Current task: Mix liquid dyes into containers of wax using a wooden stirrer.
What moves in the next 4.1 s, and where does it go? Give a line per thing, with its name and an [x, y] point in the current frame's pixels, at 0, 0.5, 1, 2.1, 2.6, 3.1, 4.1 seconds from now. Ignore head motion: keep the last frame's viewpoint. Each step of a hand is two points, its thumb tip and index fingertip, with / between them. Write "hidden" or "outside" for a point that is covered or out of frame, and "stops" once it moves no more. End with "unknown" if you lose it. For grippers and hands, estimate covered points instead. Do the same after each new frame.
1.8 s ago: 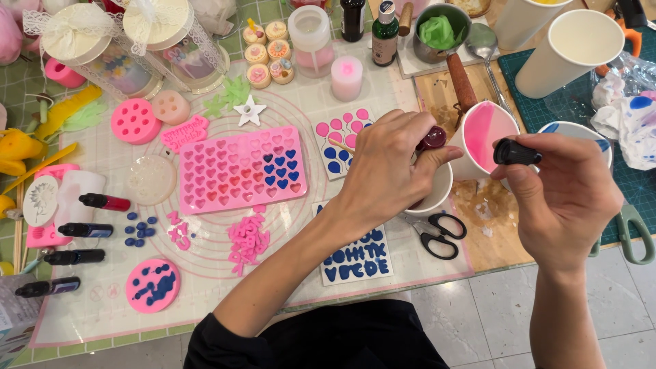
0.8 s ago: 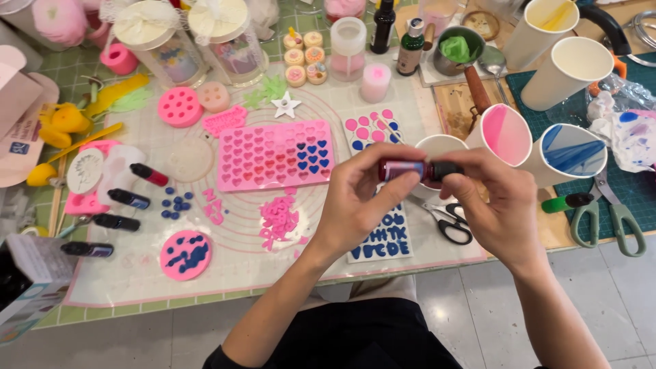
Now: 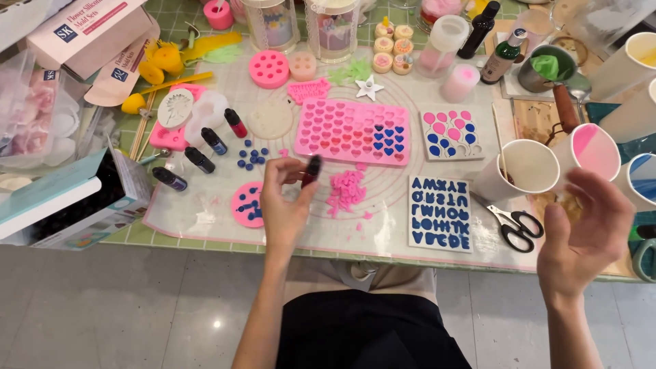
white paper cup of dark red wax: [523, 169] [523, 169] [511, 180] [412, 224] [405, 227] stops
thin wooden stirrer: [500, 151] [500, 151] [478, 158] [388, 220] [384, 228] [383, 225] [391, 224]
left hand: [316, 183]/[298, 164] [323, 184]/[298, 152] [490, 148]/[485, 159] [406, 224]/[402, 220] [404, 233]/[397, 227] [399, 229]/[398, 222] [406, 229]/[404, 223]
right hand: [547, 203]/[576, 181] [489, 201]/[573, 159] [484, 200]/[532, 156] [398, 252]/[418, 192] [392, 253]/[410, 195] stops

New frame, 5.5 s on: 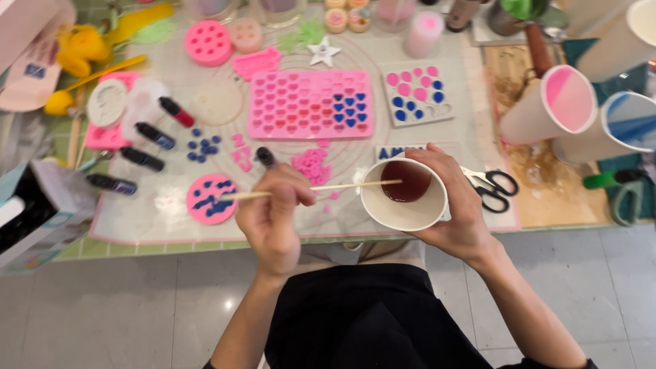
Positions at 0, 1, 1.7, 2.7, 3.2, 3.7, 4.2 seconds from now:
white paper cup of dark red wax: [404, 195] [517, 175] [499, 170] [477, 155] [491, 149] [491, 150] [591, 191]
thin wooden stirrer: [313, 189] [462, 169] [455, 162] [434, 143] [448, 129] [449, 137] [499, 50]
left hand: [285, 185]/[303, 198] [495, 164]/[484, 172] [486, 156]/[477, 163] [454, 127]/[448, 144] [479, 115]/[464, 129] [479, 123]/[470, 134] [563, 31]/[563, 67]
right hand: [392, 215]/[411, 159] [489, 192]/[546, 145] [476, 185]/[522, 143] [454, 177]/[498, 128] [464, 167]/[513, 122] [463, 171]/[516, 125] [543, 202]/[623, 167]

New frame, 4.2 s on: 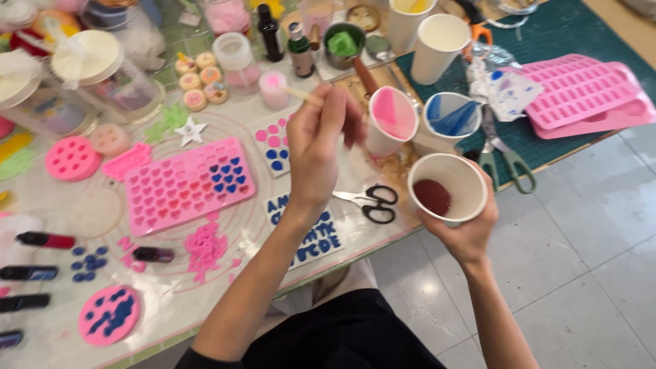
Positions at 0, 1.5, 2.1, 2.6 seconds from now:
white paper cup of dark red wax: [447, 189] [442, 201] [314, 231] [238, 229]
thin wooden stirrer: [326, 105] [371, 117] [275, 246] [197, 209]
left hand: [335, 94]/[353, 116] [415, 111]/[417, 110] [268, 257]/[260, 261] [143, 282]/[112, 261]
right hand: [418, 210]/[460, 162] [418, 219]/[459, 175] [298, 260]/[313, 198] [229, 260]/[239, 204]

